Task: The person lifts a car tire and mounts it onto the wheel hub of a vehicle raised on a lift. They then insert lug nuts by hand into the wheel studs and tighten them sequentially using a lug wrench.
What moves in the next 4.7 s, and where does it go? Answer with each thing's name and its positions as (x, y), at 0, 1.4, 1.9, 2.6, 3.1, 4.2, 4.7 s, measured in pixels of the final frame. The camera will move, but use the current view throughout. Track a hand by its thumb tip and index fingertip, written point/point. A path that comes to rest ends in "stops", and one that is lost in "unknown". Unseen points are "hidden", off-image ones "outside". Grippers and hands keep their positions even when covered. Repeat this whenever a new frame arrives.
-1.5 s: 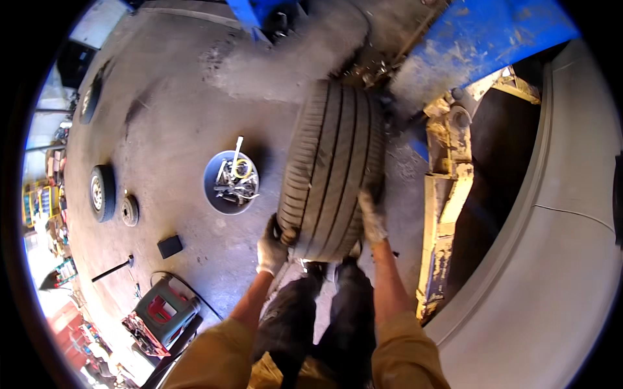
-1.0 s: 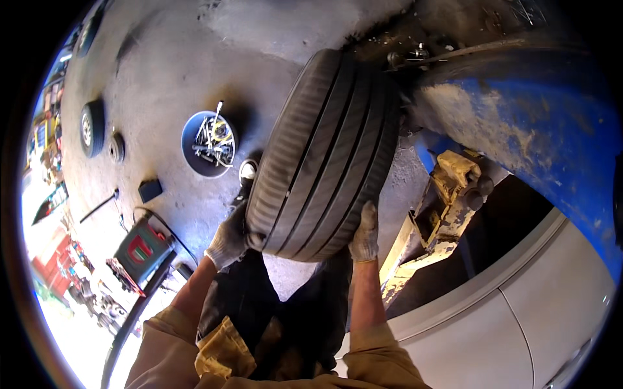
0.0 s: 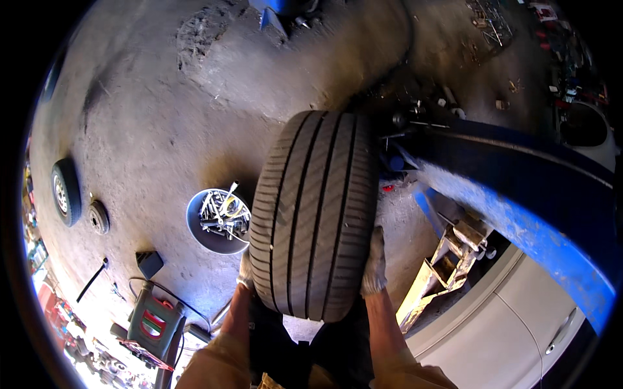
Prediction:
car wheel with black tire and silver rim: (313, 214) (418, 52) outside outside (485, 3) (536, 66) (550, 75)
left hand: (261, 251)/(264, 245) (381, 86)/(361, 21) outside outside outside (551, 61)/(539, 61) (546, 52)/(535, 49)
right hand: (377, 229)/(356, 221) (449, 42)/(447, 51) (446, 83)/(423, 87) outside/(476, 8) (489, 59)/(474, 57) (557, 108)/(546, 112) (561, 89)/(555, 97)

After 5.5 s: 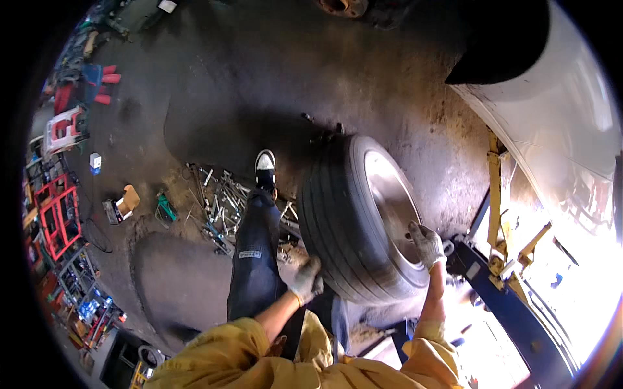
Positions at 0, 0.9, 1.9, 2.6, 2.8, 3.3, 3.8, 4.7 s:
car wheel with black tire and silver rim: (362, 220) (388, 175) (306, 52) (311, 27) (309, 28) (327, 37) (324, 27) (319, 29)
left hand: (317, 260)/(319, 265) (349, 198)/(344, 189) (256, 110)/(262, 109) (311, 86)/(310, 96) (302, 85)/(301, 89) (289, 82)/(293, 75) (296, 57)/(300, 62) (278, 47)/(277, 54)
right hand: (411, 229)/(410, 232) (453, 208)/(446, 210) (333, 44)/(345, 19) (354, 1)/outside outside (370, 63)/(381, 58) (284, 72)/(288, 68) (346, 136)/(339, 139)

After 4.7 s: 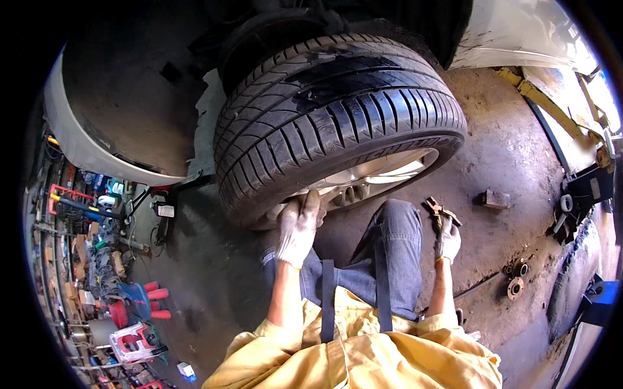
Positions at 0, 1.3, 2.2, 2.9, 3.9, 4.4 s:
car wheel with black tire and silver rim: (339, 134) (338, 149) (326, 129) (330, 124) (308, 113) (298, 85)
left hand: (318, 191)/(320, 200) (316, 182)/(307, 178) (326, 214)/(324, 203) (381, 177)/(379, 173) (340, 103)/(329, 70) (294, 44)/(296, 55)
right hand: (446, 221)/(441, 228) (354, 195)/(361, 194) (347, 190)/(352, 191) (345, 189)/(347, 180) (323, 160)/(325, 153) (317, 138)/(322, 134)

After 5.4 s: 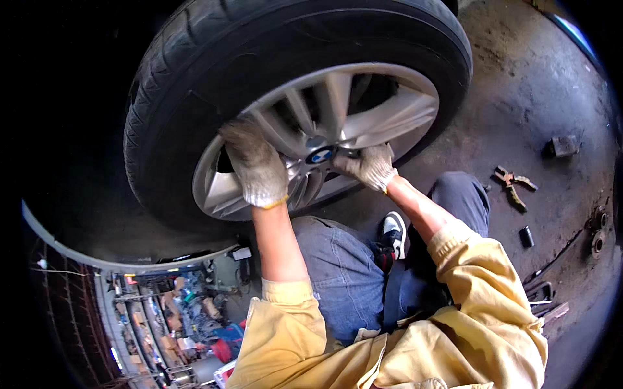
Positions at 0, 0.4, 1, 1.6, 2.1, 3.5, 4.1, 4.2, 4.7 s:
car wheel with black tire and silver rim: (304, 119) (306, 119) (303, 118) (303, 115) (307, 129) (318, 117) (325, 131) (341, 131) (350, 147)
left hand: (262, 138)/(230, 115) (200, 132)/(230, 95) (204, 95)/(235, 70) (226, 55)/(235, 64) (233, 31)/(230, 50) (261, 100)/(246, 70) (374, 154)/(376, 142) (374, 149)/(376, 139) (372, 136)/(372, 124)
right hand: (332, 164)/(343, 144) (325, 154)/(341, 136) (319, 144)/(345, 134) (322, 136)/(343, 134) (317, 140)/(343, 152) (315, 144)/(330, 143) (354, 149)/(359, 136) (394, 155)/(399, 144) (528, 235)/(536, 233)

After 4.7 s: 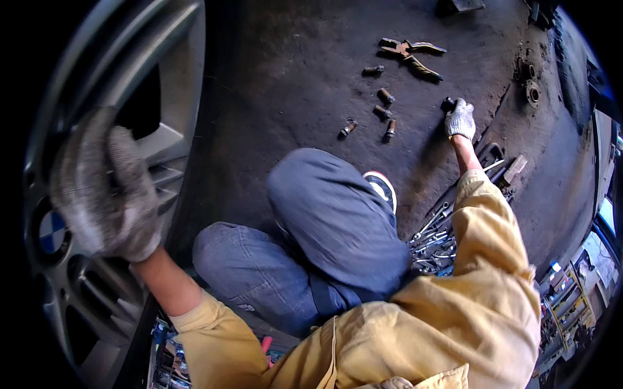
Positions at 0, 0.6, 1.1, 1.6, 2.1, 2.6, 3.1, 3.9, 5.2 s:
car wheel with black tire and silver rim: (97, 194) (105, 195) (48, 203) (50, 277) (58, 304) (44, 260) hidden (52, 246) (40, 245)
dark metal lug socket: (450, 105) (341, 137) (342, 49) (234, 244) (241, 320) (162, 251) (150, 137) (145, 188) (56, 266)
rusty lug bolt: (348, 128) (343, 130) (256, 26) outside hidden outside (87, 312) (75, 288) hidden
left hand: (120, 132)/(108, 112) (114, 113)/(102, 97) (157, 138)/(124, 106) (167, 241)/(127, 204) (102, 282)/(105, 224) (108, 224)/(108, 176) (85, 205)/(109, 166) (96, 162)/(97, 125) (140, 146)/(126, 107)
right hand: (451, 108)/(458, 102) (346, 141)/(349, 127) (343, 79)/(318, 59) (239, 244)/(185, 230) (234, 285)/(195, 298) (155, 235)/(126, 208) (186, 39)/(162, 96) (223, 148)/(202, 104) (76, 236)/(82, 175)

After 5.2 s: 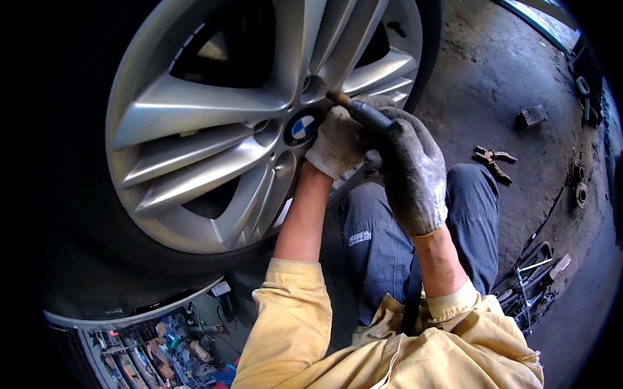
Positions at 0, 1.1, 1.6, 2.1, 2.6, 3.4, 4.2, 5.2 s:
car wheel with black tire and silver rim: (265, 112) (281, 110) (282, 108) (262, 110) (262, 110) (272, 103) stops
dark metal lug socket: (371, 117) (335, 89) (329, 91) (319, 96) (330, 92) (337, 95) (337, 81) (328, 86)
left hand: (387, 128)/(388, 111) (403, 131)/(390, 93) (388, 150)/(383, 136) (299, 117)/(320, 94) (314, 99)/(328, 82) (314, 88)/(333, 78) (321, 81)/(343, 70) (311, 105)/(333, 86)
right hand: (399, 120)/(383, 113) (335, 89)/(334, 82) (317, 96)/(327, 80) (323, 99)/(340, 79) (342, 105)/(341, 81) (341, 101)/(347, 93) (340, 118)/(344, 87) (337, 123)/(342, 85)

